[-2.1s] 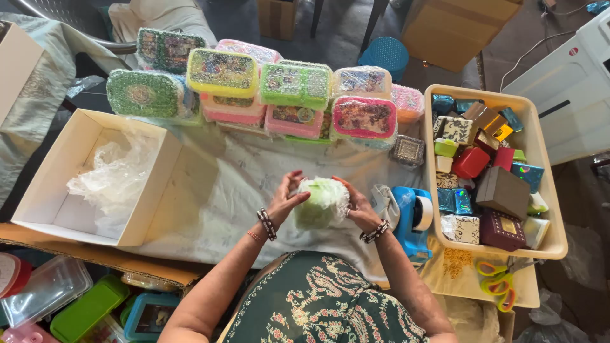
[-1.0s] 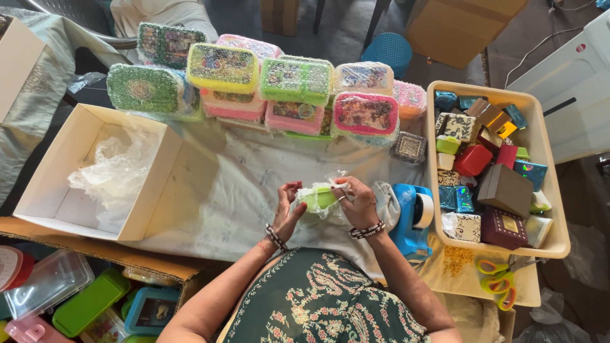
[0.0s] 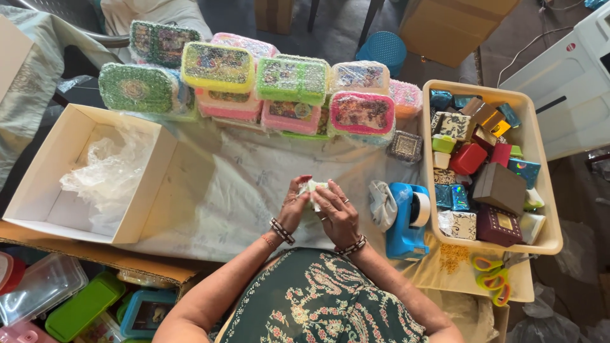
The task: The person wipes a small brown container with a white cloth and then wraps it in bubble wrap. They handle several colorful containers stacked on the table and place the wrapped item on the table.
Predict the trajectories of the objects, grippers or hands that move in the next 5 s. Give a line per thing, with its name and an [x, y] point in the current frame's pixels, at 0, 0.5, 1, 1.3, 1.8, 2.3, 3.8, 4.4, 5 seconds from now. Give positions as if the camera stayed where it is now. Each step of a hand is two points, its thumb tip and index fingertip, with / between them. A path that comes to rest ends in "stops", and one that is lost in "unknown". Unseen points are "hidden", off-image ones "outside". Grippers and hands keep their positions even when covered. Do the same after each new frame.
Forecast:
left hand: [308, 194]/[310, 176] [309, 200]/[312, 180] [303, 196]/[313, 192] [312, 202]/[317, 192] [312, 207]/[314, 183] [305, 191]/[304, 178] [312, 208]/[311, 190] [305, 203]/[297, 182] [310, 206]/[306, 185]
right hand: [318, 207]/[314, 193] [314, 208]/[316, 195] [348, 215]/[334, 193] [328, 199]/[326, 195] [319, 207]/[313, 181] [317, 195]/[323, 174] [322, 205]/[321, 187] [385, 207]/[387, 201] [417, 232]/[417, 240]

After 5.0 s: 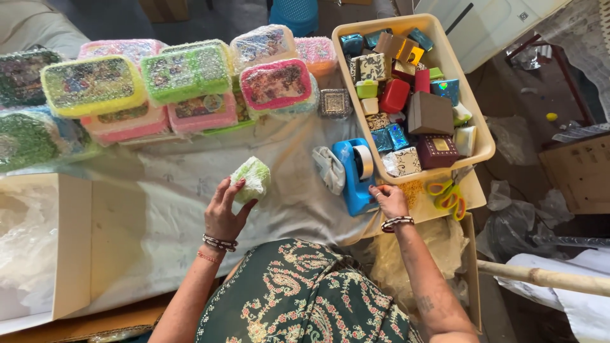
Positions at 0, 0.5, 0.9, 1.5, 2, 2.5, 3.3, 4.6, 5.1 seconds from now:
light green container in bubble wrap: [251, 181] [248, 181] [249, 180] [252, 183] [256, 186] [252, 188] [256, 189] [239, 182] [187, 171]
left hand: [255, 199]/[241, 180] [251, 199]/[238, 181] [252, 199]/[238, 179] [256, 203]/[244, 183] [259, 206]/[249, 187] [258, 207]/[244, 191] [259, 210]/[249, 183] [246, 198]/[228, 173] [199, 184]/[175, 166]
right hand: [370, 187]/[373, 194] [384, 190]/[382, 191] [380, 211]/[377, 216] [388, 221]/[385, 220] [284, 184]/[281, 186] [251, 184]/[254, 177] [258, 189]/[268, 181] [275, 192]/[280, 177] [299, 201]/[298, 194]

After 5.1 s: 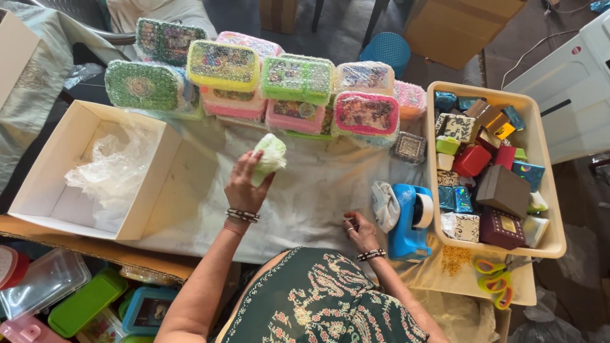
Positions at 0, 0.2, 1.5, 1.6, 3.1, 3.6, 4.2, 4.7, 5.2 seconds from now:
light green container in bubble wrap: [268, 158] [270, 170] [284, 192] [284, 192] [290, 192] [290, 192] [285, 191] [287, 197] [289, 195]
left hand: [272, 173]/[261, 150] [280, 184]/[285, 168] [292, 205]/[290, 181] [293, 205]/[290, 181] [264, 187]/[248, 177] [266, 192]/[256, 180] [268, 195]/[255, 179] [268, 203]/[257, 185] [269, 202]/[258, 184]
right hand: [345, 220]/[346, 214] [345, 220]/[345, 215] [344, 217]/[345, 214] [343, 217]/[345, 215] [350, 229]/[350, 214] [350, 232]/[352, 214] [348, 241]/[352, 225] stops

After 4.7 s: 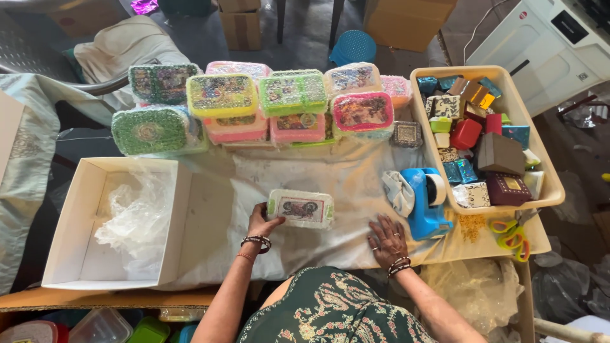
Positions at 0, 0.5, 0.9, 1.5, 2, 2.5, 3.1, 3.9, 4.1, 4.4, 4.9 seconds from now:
light green container in bubble wrap: [300, 209] [302, 206] [328, 166] [356, 67] [352, 75] stops
white wiping cloth: [397, 192] [397, 192] [397, 192] [397, 192] [397, 192] [397, 192] [397, 192] [397, 192] [397, 192] [397, 192] [389, 183]
left hand: [284, 218]/[268, 204] [285, 218]/[268, 203] [304, 175]/[291, 160] [343, 76]/[315, 65] [337, 91]/[317, 67] [352, 108]/[353, 84] [315, 235]/[317, 208] [315, 228]/[310, 204] [313, 232]/[310, 208] [311, 235]/[308, 212] [316, 252]/[309, 230]
right hand: [370, 239]/[371, 221] [371, 238]/[371, 222] [369, 236]/[371, 222] [370, 239]/[372, 225] [370, 240]/[372, 225] [371, 239]/[372, 225] [370, 240]/[372, 226] [370, 240]/[371, 225] [369, 238]/[371, 225] [367, 240]/[369, 226] [384, 197]/[376, 181]

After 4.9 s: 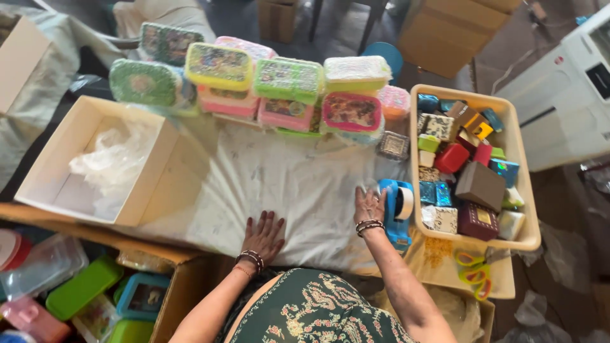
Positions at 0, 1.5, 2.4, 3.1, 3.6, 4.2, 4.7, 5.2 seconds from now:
white wiping cloth: [369, 191] hidden [321, 224] [323, 226] stops
small brown container: hidden outside outside outside outside [293, 193] stops
left hand: [282, 240]/[281, 218] [283, 252]/[277, 231] outside unknown
right hand: [362, 204]/[358, 186] [317, 252]/[309, 237] [317, 246]/[313, 233] [318, 250]/[314, 236] [319, 247]/[314, 235] [321, 248]/[318, 235] [319, 249]/[315, 236] [317, 253]/[314, 239]

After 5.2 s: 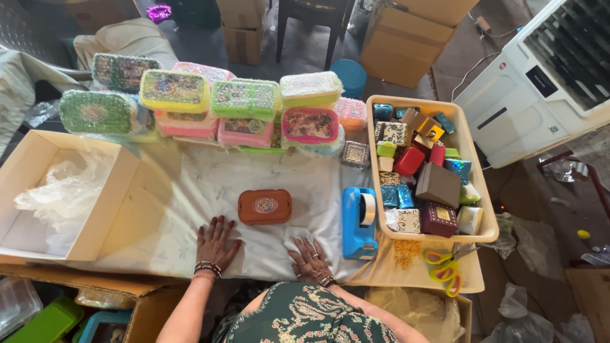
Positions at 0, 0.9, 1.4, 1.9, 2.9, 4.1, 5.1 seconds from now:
white wiping cloth: [300, 239] [301, 231] [258, 207] [261, 209] [289, 197] [280, 203] [258, 207]
small brown container: [265, 207] [265, 210] [276, 215] [276, 213] [265, 215] [262, 218] [276, 215]
left hand: [240, 242]/[233, 219] [258, 233]/[247, 194] [257, 237]/[253, 209] [262, 238]/[251, 200] [264, 238]/[253, 199] [260, 240]/[250, 203] [253, 234]/[250, 207]
right hand: [295, 265]/[291, 251] [297, 239]/[299, 230] [251, 226]/[247, 204] [255, 222]/[261, 202] [281, 213]/[283, 194] [274, 219]/[272, 200] [252, 225]/[252, 206]

